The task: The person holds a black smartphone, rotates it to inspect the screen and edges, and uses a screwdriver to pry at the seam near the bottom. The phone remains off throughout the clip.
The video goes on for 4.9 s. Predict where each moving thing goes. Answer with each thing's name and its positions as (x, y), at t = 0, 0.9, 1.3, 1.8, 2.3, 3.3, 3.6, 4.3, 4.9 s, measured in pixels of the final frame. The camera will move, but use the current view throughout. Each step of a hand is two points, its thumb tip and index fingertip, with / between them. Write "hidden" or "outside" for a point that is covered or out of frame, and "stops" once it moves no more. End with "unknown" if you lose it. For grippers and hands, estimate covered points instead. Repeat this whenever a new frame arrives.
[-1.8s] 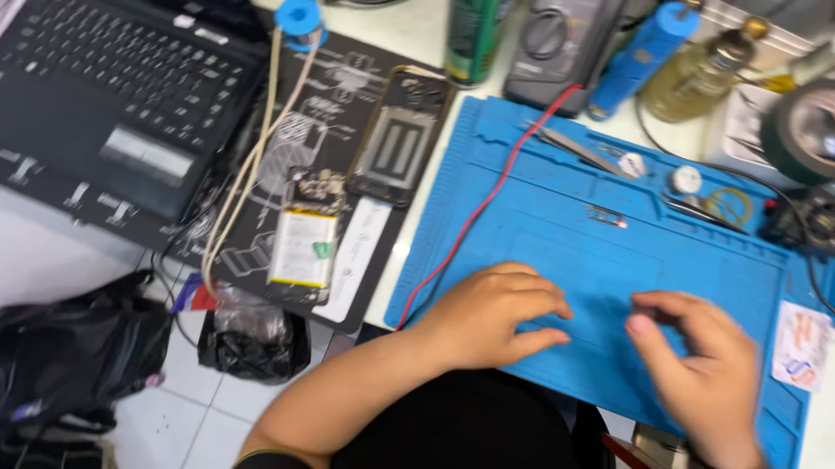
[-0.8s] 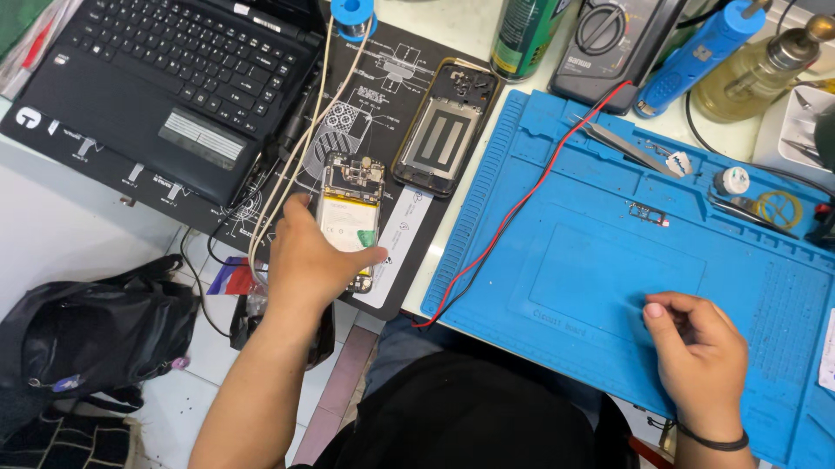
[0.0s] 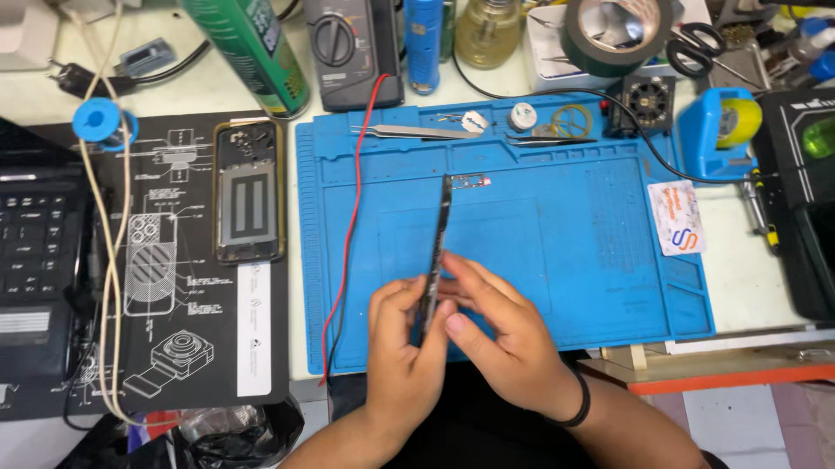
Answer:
black smartphone with exposed battery: (436, 258) (475, 251) (478, 250) (495, 241) (493, 247) (483, 253) (483, 254) (494, 243) (468, 232)
left hand: (448, 308)/(427, 280) (500, 330)/(481, 255) (498, 329)/(483, 256) (495, 309)/(441, 229) (487, 284)/(481, 238) (474, 285)/(481, 240) (475, 284)/(479, 240) (468, 279)/(477, 232) (438, 263)/(464, 226)
right hand: (453, 317)/(453, 254) (515, 272)/(511, 259) (516, 274)/(514, 261) (521, 261)/(526, 224) (522, 268)/(523, 215) (524, 265)/(516, 235) (527, 266)/(519, 236) (539, 247)/(528, 215) (494, 299)/(492, 227)

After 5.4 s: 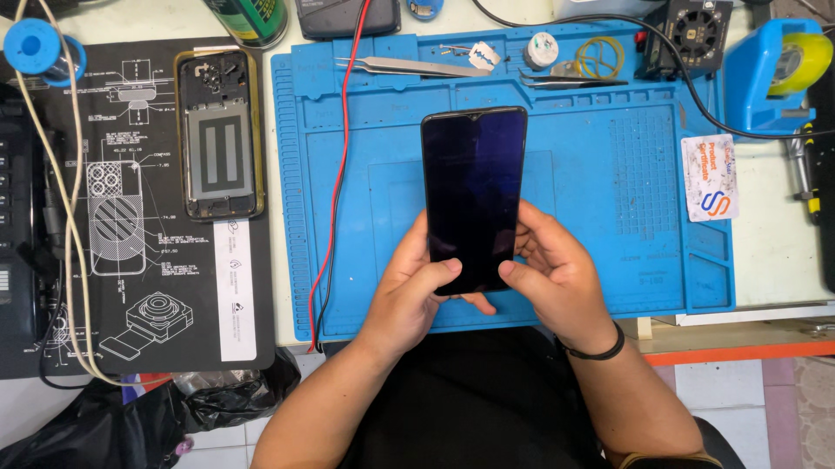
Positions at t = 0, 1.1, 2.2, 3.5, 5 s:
left hand: (456, 263)/(462, 194) (442, 258)/(462, 192) (451, 262)/(464, 195) (440, 253)/(457, 193) (435, 254)/(455, 193)
right hand: (501, 267)/(501, 200) (491, 276)/(497, 205) (511, 252)/(525, 185) (517, 231)/(549, 160) (503, 261)/(516, 222)

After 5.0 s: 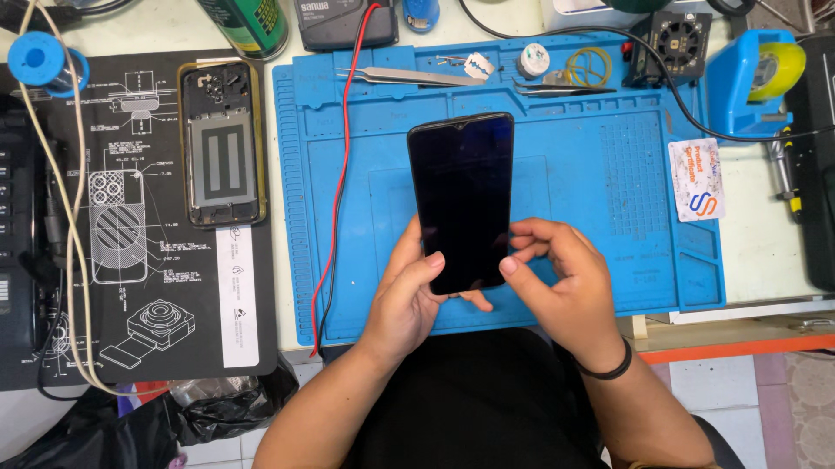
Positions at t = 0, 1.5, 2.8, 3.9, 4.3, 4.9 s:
right hand: (502, 262)/(514, 224) (503, 276)/(499, 231) (492, 274)/(494, 239) (487, 279)/(491, 246) stops

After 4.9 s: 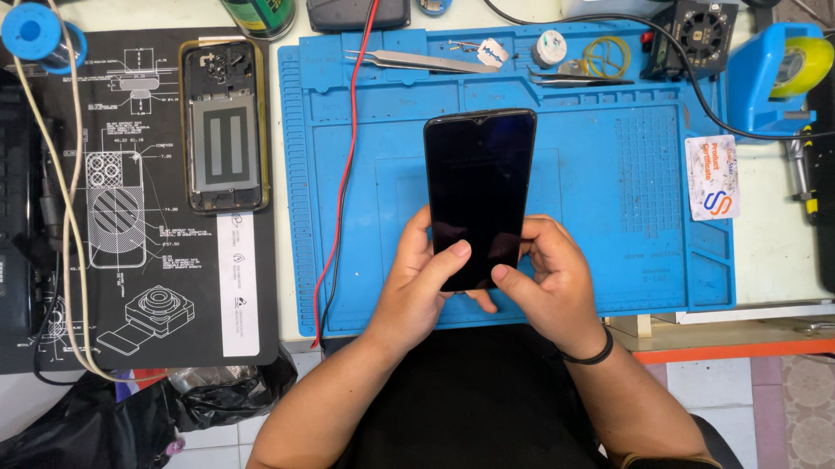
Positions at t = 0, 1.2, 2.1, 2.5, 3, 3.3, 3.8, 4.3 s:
right hand: (493, 269)/(500, 240) (494, 264)/(498, 236) (487, 267)/(501, 239) (502, 250)/(505, 245) (497, 262)/(503, 245) stops

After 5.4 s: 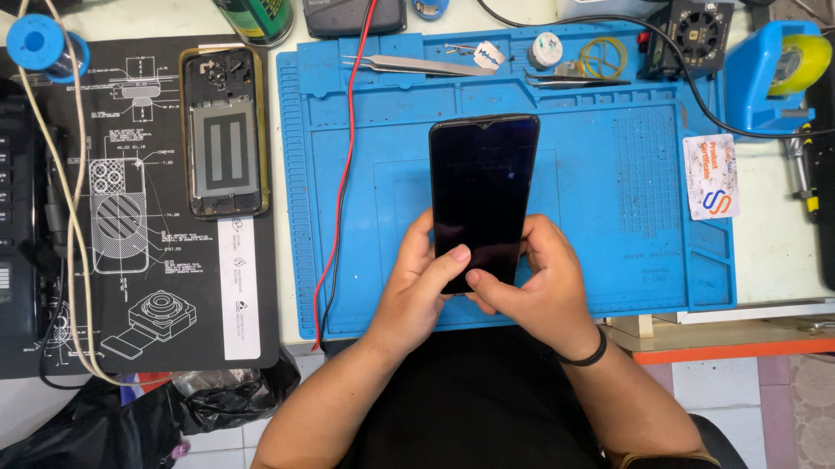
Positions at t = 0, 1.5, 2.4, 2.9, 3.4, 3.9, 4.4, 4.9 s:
right hand: (476, 275)/(498, 245) (500, 272)/(499, 227) (504, 253)/(502, 241) (478, 269)/(498, 235) (492, 245)/(498, 236) (477, 270)/(497, 235) (490, 269)/(497, 231) (499, 262)/(497, 234)

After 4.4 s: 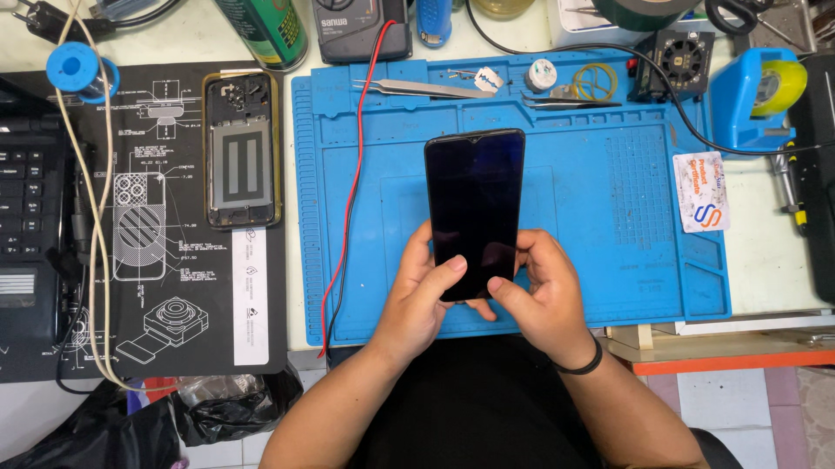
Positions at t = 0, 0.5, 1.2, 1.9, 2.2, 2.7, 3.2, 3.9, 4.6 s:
left hand: (457, 260)/(459, 211) (451, 258)/(457, 212) (444, 255)/(451, 211) (448, 258)/(456, 212) (459, 265)/(463, 214) (461, 268)/(465, 217) (451, 261)/(457, 210) (451, 259)/(465, 210) (518, 311)/(484, 210)
right hand: (491, 281)/(498, 243) (500, 273)/(498, 247) (480, 292)/(496, 240) (497, 280)/(499, 240) (520, 262)/(511, 219) (528, 254)/(513, 223) (486, 297)/(499, 225) (492, 288)/(503, 218) (525, 251)/(515, 209)

